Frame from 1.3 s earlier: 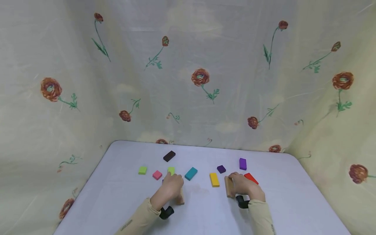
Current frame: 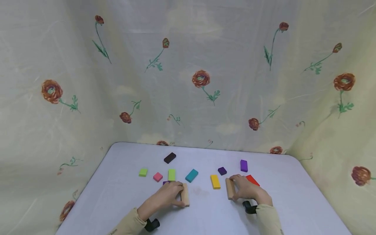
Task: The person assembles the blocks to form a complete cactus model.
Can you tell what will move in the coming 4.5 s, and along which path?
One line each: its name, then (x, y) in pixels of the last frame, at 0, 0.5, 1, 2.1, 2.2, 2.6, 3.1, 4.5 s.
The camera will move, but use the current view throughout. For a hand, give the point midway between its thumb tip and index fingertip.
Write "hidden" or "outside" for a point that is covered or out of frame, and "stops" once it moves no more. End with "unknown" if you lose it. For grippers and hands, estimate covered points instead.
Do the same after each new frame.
long natural wooden block: (185, 195) (190, 194) (197, 195) (204, 205) (204, 206) (206, 212) stops
long natural wooden block: (230, 189) (230, 188) (230, 187) (230, 187) (230, 187) (230, 187) (229, 187) (217, 178)
left hand: (189, 192) (193, 192) (200, 192) (207, 203) (207, 204) (209, 210) stops
right hand: (231, 185) (231, 184) (231, 183) (231, 183) (230, 183) (231, 183) (231, 183) (218, 174)

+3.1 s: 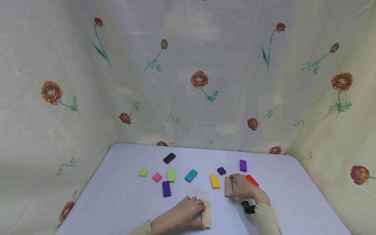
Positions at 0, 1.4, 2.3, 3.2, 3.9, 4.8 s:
long natural wooden block: (229, 187) (216, 178) (205, 186) (204, 186) (205, 187) (205, 190)
right hand: (230, 183) (217, 174) (207, 182) (206, 180) (206, 182) (206, 184)

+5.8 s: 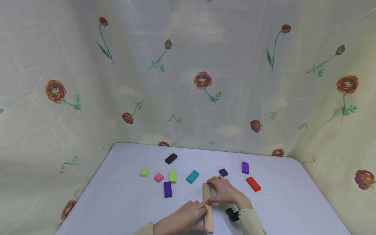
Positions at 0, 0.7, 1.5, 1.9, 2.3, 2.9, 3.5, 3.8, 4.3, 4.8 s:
right hand: (208, 187) (213, 178) (227, 169) (229, 168) (228, 167) (227, 166) (226, 168) stops

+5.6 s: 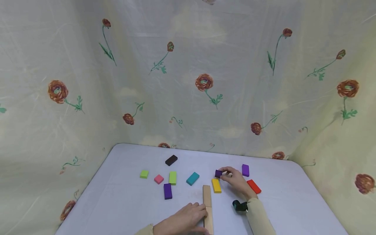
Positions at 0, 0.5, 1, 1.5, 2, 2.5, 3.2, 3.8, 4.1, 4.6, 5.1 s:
small dark purple square block: (219, 174) (211, 177) (208, 180) stops
right hand: (221, 170) (214, 172) (212, 175) (211, 177) (211, 177) (211, 177) (215, 172) (217, 178) (217, 179) (221, 180) (222, 182)

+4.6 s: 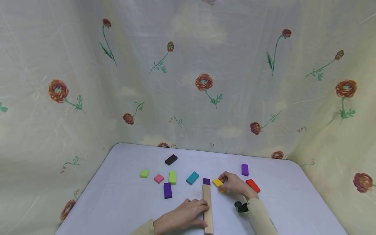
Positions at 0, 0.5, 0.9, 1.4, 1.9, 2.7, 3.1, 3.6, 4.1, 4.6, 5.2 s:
right hand: (221, 180) (222, 182) (221, 184) (218, 185) (218, 187) (217, 186) (224, 176) (243, 171) (254, 177) (253, 183) (252, 183)

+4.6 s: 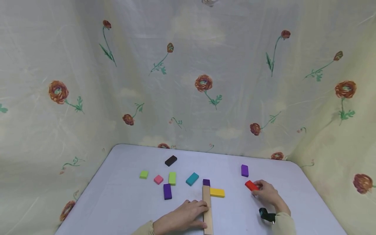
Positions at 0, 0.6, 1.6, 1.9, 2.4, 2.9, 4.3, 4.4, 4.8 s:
red rectangular block: (252, 187) (252, 189) (253, 188) (251, 187) (248, 186) (243, 185) (224, 182) stops
right hand: (253, 184) (252, 184) (253, 186) (252, 185) (247, 180) (245, 181) (227, 177) stops

